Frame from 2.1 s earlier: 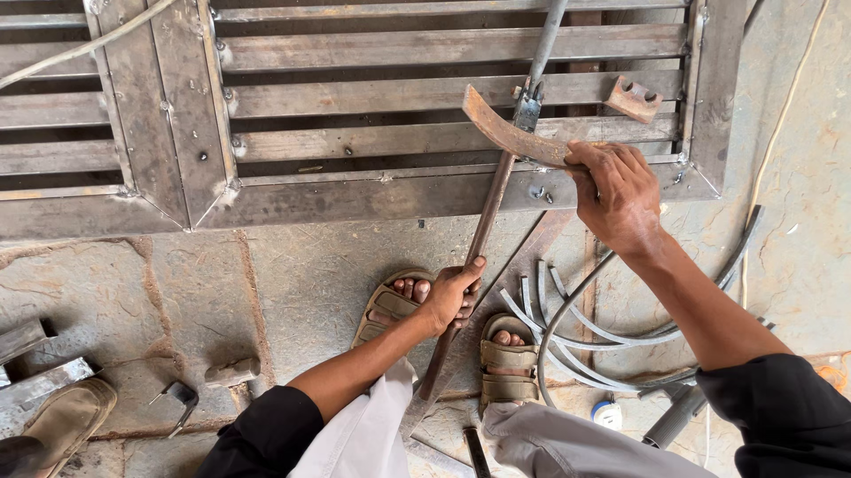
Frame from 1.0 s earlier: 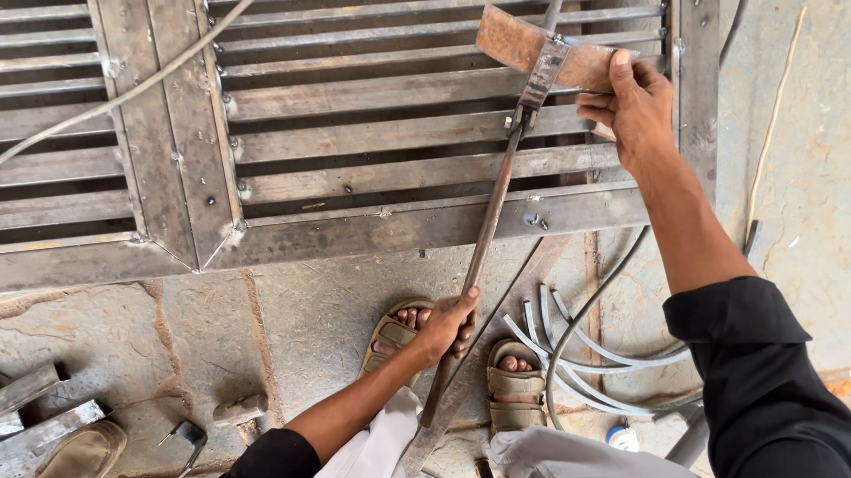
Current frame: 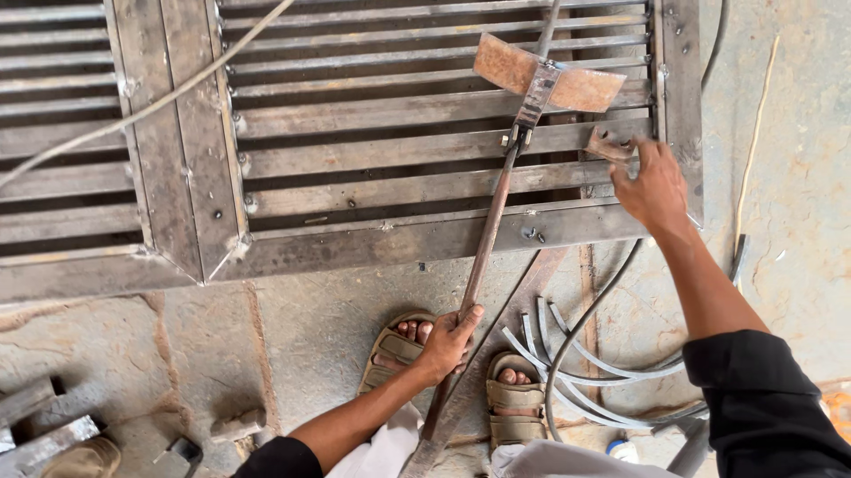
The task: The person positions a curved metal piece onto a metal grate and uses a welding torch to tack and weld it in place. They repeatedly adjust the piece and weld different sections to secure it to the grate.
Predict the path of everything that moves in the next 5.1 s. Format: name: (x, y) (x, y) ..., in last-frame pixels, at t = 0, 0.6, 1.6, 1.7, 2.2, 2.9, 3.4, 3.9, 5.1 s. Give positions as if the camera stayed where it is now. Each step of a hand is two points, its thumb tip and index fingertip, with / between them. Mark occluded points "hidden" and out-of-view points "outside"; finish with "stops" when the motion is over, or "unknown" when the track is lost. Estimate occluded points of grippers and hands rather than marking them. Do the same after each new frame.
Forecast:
long metal rod with hinged curved plate: (501, 194) (527, 209) (511, 205) (507, 198) (506, 200) (509, 195) (503, 197) (501, 199) (496, 202)
small rusty metal block with two holes: (610, 146) (648, 172) (601, 174) (619, 127) (573, 186) (593, 155) (585, 157) (694, 46) (567, 173)
left hand: (478, 310)/(464, 336) (497, 318)/(489, 342) (489, 318)/(473, 347) (485, 318)/(474, 347) (487, 317)/(472, 346) (488, 315)/(472, 341) (489, 313)/(474, 342) (487, 312)/(474, 340) (490, 308)/(480, 337)
right hand: (614, 169)/(636, 133) (634, 170)/(668, 158) (601, 161)/(600, 147) (611, 149)/(609, 132) (573, 187)/(583, 175) (608, 160)/(617, 152) (599, 165)/(611, 153) (702, 65)/(727, 68) (484, 365)/(478, 363)

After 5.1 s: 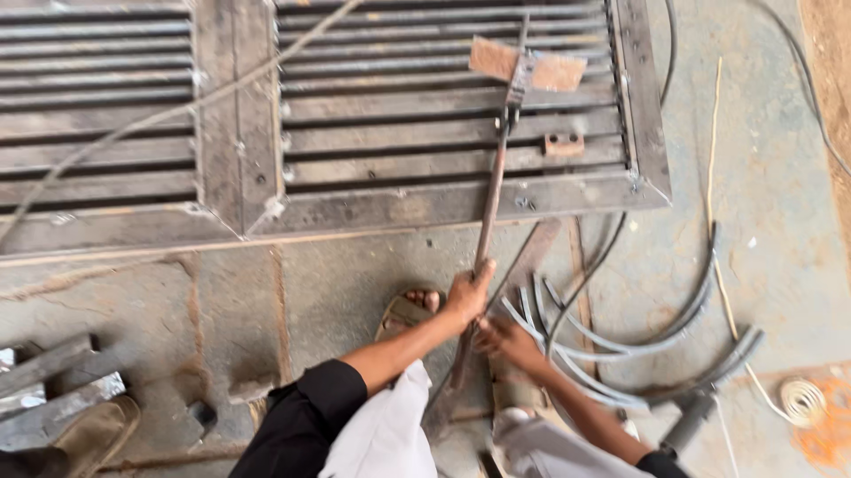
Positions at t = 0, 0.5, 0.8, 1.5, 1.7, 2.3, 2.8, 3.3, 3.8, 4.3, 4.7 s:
left hand: (493, 266)/(484, 295) (486, 266)/(478, 294) (484, 266)/(477, 294) (486, 268)/(478, 296) (484, 270)/(475, 298) (482, 271)/(477, 301) stops
right hand: (488, 326)/(483, 329) (468, 335)/(452, 351) (464, 337)/(453, 353) (517, 309)/(497, 302) (568, 153)/(565, 141) (573, 103)/(563, 89) (569, 122)/(567, 111) (575, 71)/(575, 60) (566, 68)/(575, 66) (532, 98)/(574, 71) (527, 110)/(575, 73)

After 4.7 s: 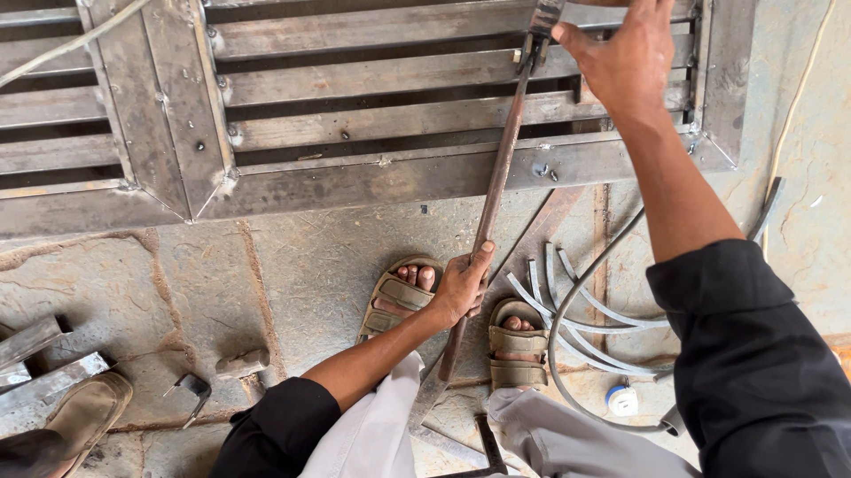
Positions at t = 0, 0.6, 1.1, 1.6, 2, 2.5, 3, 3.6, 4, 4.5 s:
long metal rod with hinged curved plate: (513, 125) (496, 122) (504, 124) (516, 131) (531, 128) (526, 130) (526, 131) (526, 136) (525, 134) (522, 125)
small rusty metal block with two holes: (588, 90) (585, 80) (602, 86) (544, 117) (586, 79) (558, 99) (599, 99) (555, 109) (555, 108) (523, 137)
right hand: (564, 37)/outside (588, 90)/(596, 49) (596, 95)/(617, 79) (559, 134)/(567, 117) (593, 96)/(602, 71) (580, 111)/(588, 106) (592, 109)/(600, 110) (573, 114)/(575, 107) (569, 113)/(581, 112) (550, 122)/(560, 128)

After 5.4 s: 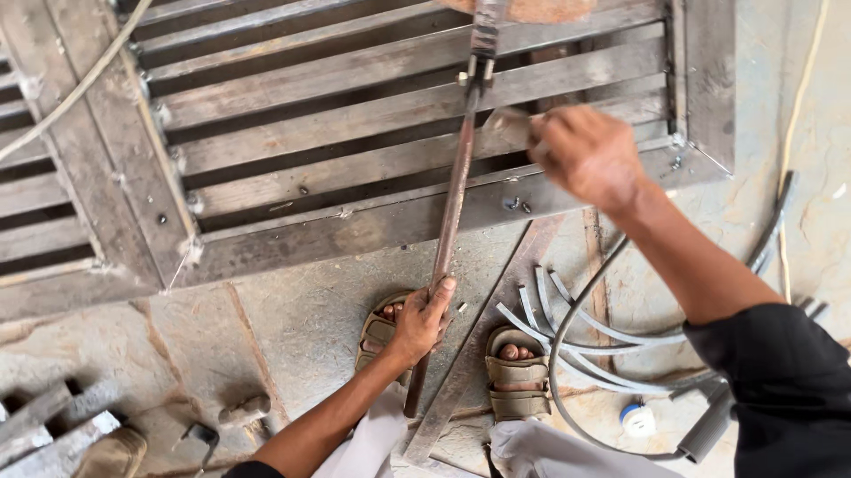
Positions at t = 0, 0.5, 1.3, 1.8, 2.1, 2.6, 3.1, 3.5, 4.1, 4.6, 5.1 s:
long metal rod with hinged curved plate: (463, 154) (469, 163) (478, 156) (475, 156) (473, 158) (483, 157) (472, 157) (474, 151) (487, 155) (489, 141) (486, 143)
small rusty metal block with two holes: (512, 127) (489, 148) (576, 117) stops
welding electrode holder with cable: (707, 426) (707, 426) (707, 426) (707, 426) (707, 426) (707, 426) (707, 426) (715, 440) outside (621, 377) (590, 365)
left hand: (447, 285)/(441, 316) (454, 289)/(442, 320) (461, 289)/(449, 318) (462, 287)/(450, 316) (461, 287)/(451, 318) (464, 287)/(452, 316) (452, 297)/(449, 308) (457, 305)/(447, 308) (467, 308)/(453, 312) stops
right hand: (535, 140)/(540, 124) (511, 155)/(515, 146) (596, 78)/(604, 62) (578, 18)/outside (581, 22)/outside (643, 195)/(673, 155) (674, 365)/(719, 373) (687, 386)/(768, 435) outside (593, 319)/(658, 283) (566, 308)/(635, 276)

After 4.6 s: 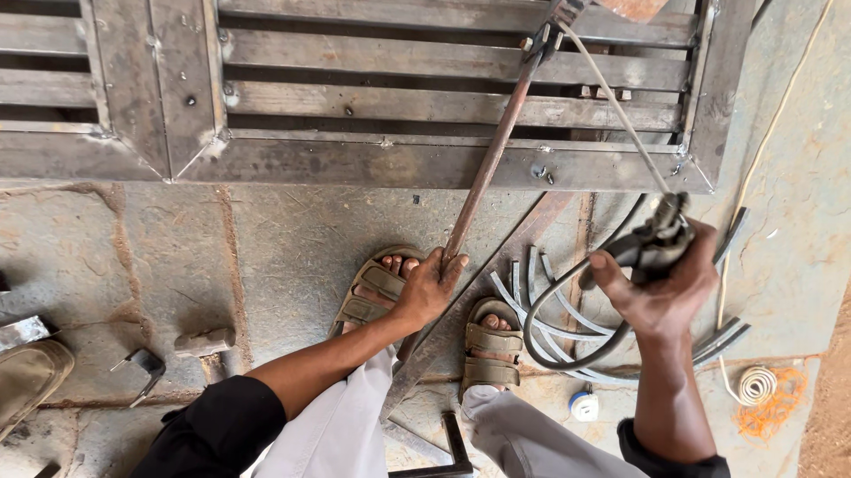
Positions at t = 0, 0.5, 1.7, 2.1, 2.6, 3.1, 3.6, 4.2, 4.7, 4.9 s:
welding electrode holder with cable: (660, 242) (634, 227) (628, 224) (636, 224) (634, 222) (627, 220) (626, 218) (630, 215) (652, 232) (654, 229)
right hand: (601, 255)/(658, 233) (579, 243)/(640, 224) (585, 236)/(641, 222) (595, 243)/(654, 236) (589, 235)/(650, 227) (589, 232)/(651, 219) (588, 232)/(651, 221) (594, 227)/(650, 218) (608, 247)/(660, 240) (602, 243)/(656, 231)

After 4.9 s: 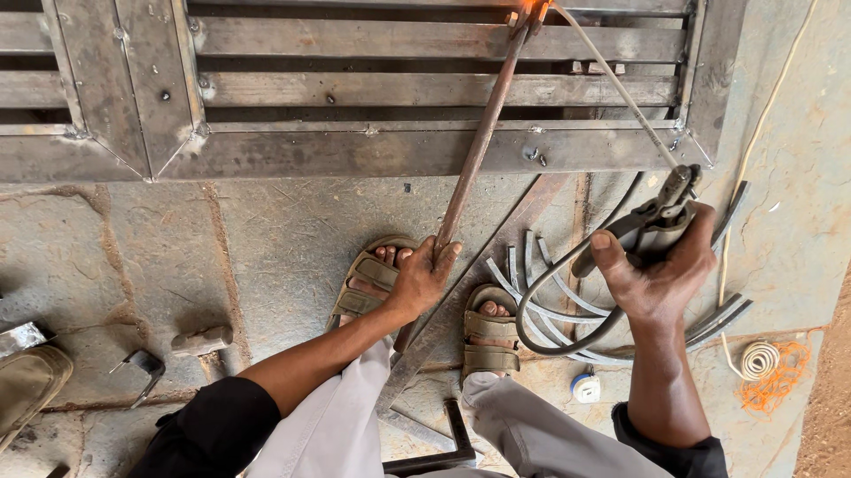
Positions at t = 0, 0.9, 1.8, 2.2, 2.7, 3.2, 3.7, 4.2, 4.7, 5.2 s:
long metal rod with hinged curved plate: (501, 90) (497, 94) (496, 93) (497, 92) (499, 75) (470, 63) (461, 43) (475, 54) (458, 42) (476, 81)
welding electrode holder with cable: (657, 226) (643, 218) (644, 216) (646, 214) (655, 237) (629, 262) (636, 263) (645, 268) (648, 279) (659, 285)
left hand: (458, 250)/(445, 259) (458, 250)/(445, 260) (457, 251)/(444, 259) (457, 250)/(445, 259) (450, 241)/(444, 249) (436, 228)/(423, 252) (386, 188)/(363, 214) (389, 193)/(365, 196) (378, 187)/(363, 198) (356, 210)/(338, 224)
right hand: (598, 232)/(654, 219) (590, 224)/(646, 215) (587, 223)/(643, 215) (589, 219)/(645, 213) (602, 243)/(649, 224) (597, 257)/(632, 257) (601, 261)/(634, 262) (609, 266)/(641, 262) (619, 273)/(646, 273) (631, 280)/(657, 277)

